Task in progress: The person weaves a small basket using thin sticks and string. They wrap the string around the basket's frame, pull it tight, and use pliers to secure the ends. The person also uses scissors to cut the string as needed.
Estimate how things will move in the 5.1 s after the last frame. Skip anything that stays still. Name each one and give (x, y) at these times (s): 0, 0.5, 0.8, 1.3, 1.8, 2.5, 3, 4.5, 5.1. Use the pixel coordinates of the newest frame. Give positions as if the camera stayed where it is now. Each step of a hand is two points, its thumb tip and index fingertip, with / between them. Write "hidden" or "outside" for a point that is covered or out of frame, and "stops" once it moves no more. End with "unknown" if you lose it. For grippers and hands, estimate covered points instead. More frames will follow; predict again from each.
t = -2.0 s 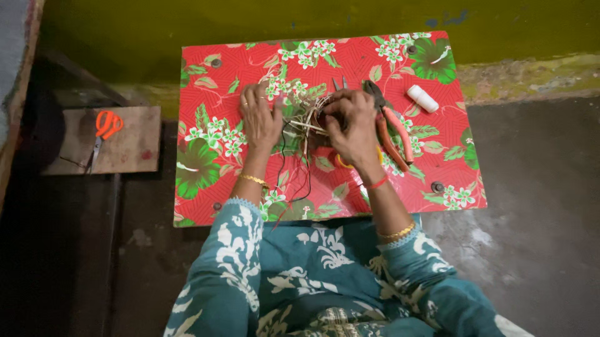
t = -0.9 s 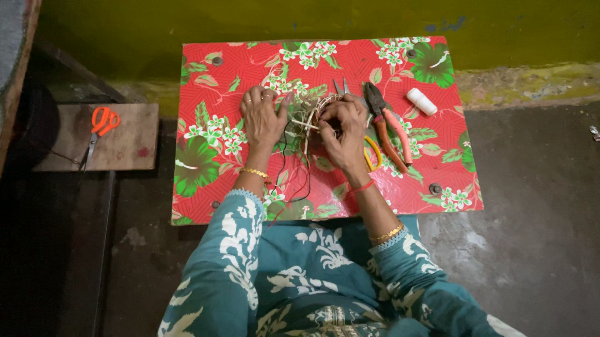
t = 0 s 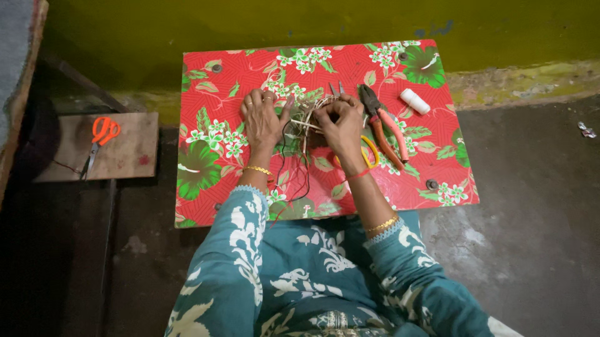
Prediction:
right hand: (319, 112)/(324, 112) (316, 109)/(322, 111) (315, 108)/(322, 110) (321, 107)/(326, 106) (330, 113)/(332, 107) (321, 115)/(327, 113) (333, 120)/(334, 115) (325, 116)/(329, 116) (342, 122)/(331, 118)

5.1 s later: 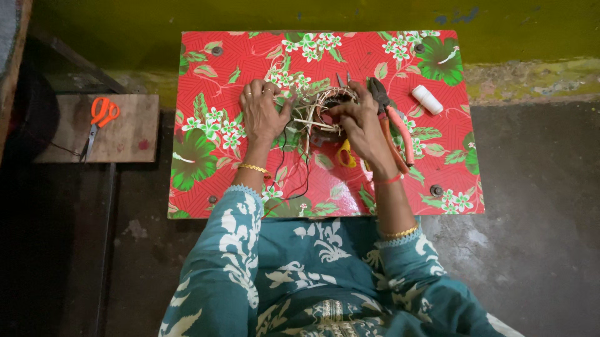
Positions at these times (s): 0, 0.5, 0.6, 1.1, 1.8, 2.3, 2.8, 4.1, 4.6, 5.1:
left hand: (290, 100)/(276, 95) (289, 101)/(276, 95) (289, 101)/(276, 95) (289, 100)/(276, 94) (290, 100)/(275, 96) (293, 98)/(275, 95) (284, 95)/(274, 93) (309, 95)/(301, 97) (306, 95)/(297, 97) (310, 94)/(304, 96)
right hand: (344, 120)/(332, 115) (338, 128)/(326, 117) (335, 130)/(324, 119) (325, 115)/(329, 113) (317, 112)/(329, 117) (318, 119)/(325, 116) (324, 109)/(330, 106) (324, 104)/(328, 104) (315, 111)/(324, 112) (320, 108)/(327, 109)

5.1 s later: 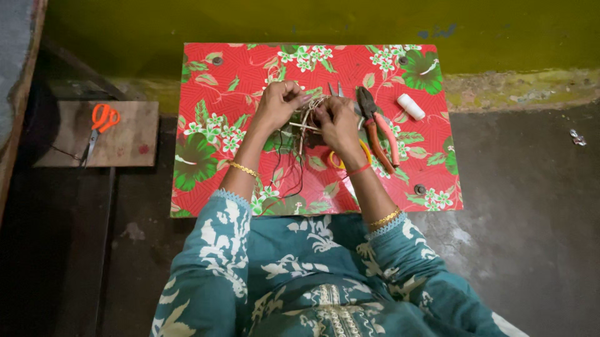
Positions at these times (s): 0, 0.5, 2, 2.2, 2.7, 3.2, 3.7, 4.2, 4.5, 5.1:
beige string: (307, 101) (310, 106) (298, 102) (298, 101) (297, 104) (297, 108) (299, 106) stops
left hand: (308, 97)/(303, 99) (302, 104)/(300, 106) (284, 97)/(285, 97) (280, 98)/(282, 99) (282, 103)/(283, 102) (287, 105)/(285, 114) (292, 110)/(287, 114) stops
right hand: (318, 110)/(325, 112) (320, 110)/(323, 105) (318, 113)/(321, 109) (318, 118)/(320, 113) (318, 129)/(317, 124) (319, 126)/(315, 116) (319, 110)/(323, 108) (315, 108)/(322, 108) (316, 108)/(322, 109) (324, 103)/(329, 104)

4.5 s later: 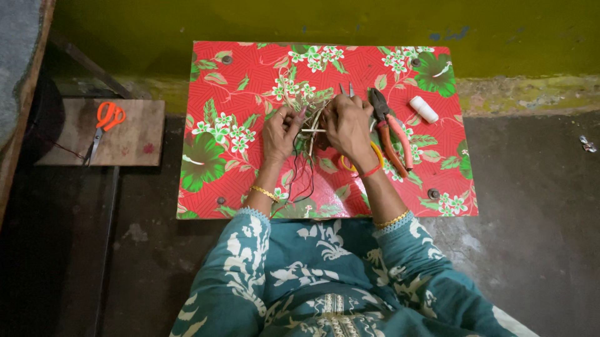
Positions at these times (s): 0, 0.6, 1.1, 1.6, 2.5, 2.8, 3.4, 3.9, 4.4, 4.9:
beige string: (309, 109) (311, 107) (310, 107) (310, 107) (312, 105) (314, 106) (291, 102) (302, 111) (317, 104) (316, 100)
left hand: (304, 112)/(296, 120) (304, 112)/(296, 119) (304, 113)/(297, 119) (306, 116)/(298, 120) (300, 110)/(296, 114) (307, 111)/(302, 118) (240, 83)/(245, 85) (261, 92)/(246, 85) (313, 109)/(314, 113) (310, 96)/(309, 106)

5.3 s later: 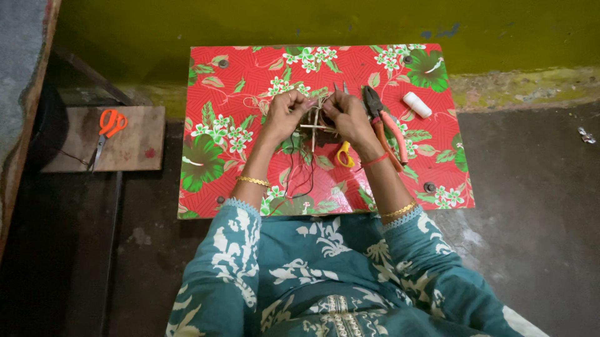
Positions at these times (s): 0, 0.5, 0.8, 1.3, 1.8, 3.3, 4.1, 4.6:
left hand: (310, 102)/(310, 104) (310, 111)/(311, 107) (310, 110)/(312, 107) (310, 108)/(309, 108) (312, 109)/(314, 107) (320, 107)/(320, 99) (323, 82)/(307, 90) (318, 74)/(310, 77)
right hand: (323, 105)/(328, 110) (324, 106)/(330, 105) (324, 108)/(330, 106) (323, 108)/(330, 106) (322, 109)/(327, 106) (349, 79)/(349, 85) (346, 79)/(341, 82) (360, 85)/(365, 61)

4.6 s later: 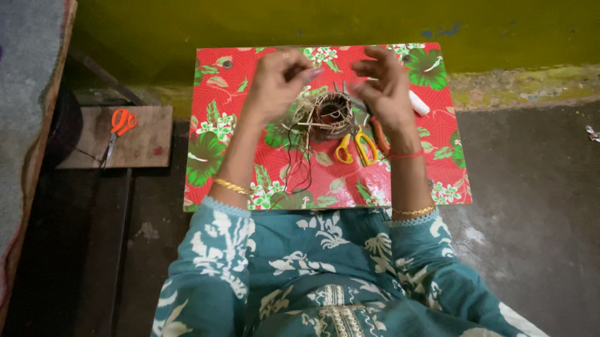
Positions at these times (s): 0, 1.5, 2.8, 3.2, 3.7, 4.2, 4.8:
beige string: (312, 95) (355, 80) (361, 70) (318, 77) (331, 92) (330, 99) (333, 110)
left hand: (317, 73)/(310, 76) (310, 67)/(323, 75) (336, 94)/(342, 105) (314, 51)/(319, 61) (326, 86)/(327, 84) (301, 97)/(301, 88) (309, 109)/(308, 106)
right hand: (359, 84)/(365, 60) (407, 44)/(376, 55) (410, 17)/(370, 37) (322, 109)/(323, 65) (345, 73)/(336, 73) (352, 85)/(353, 80) (346, 96)/(344, 91)

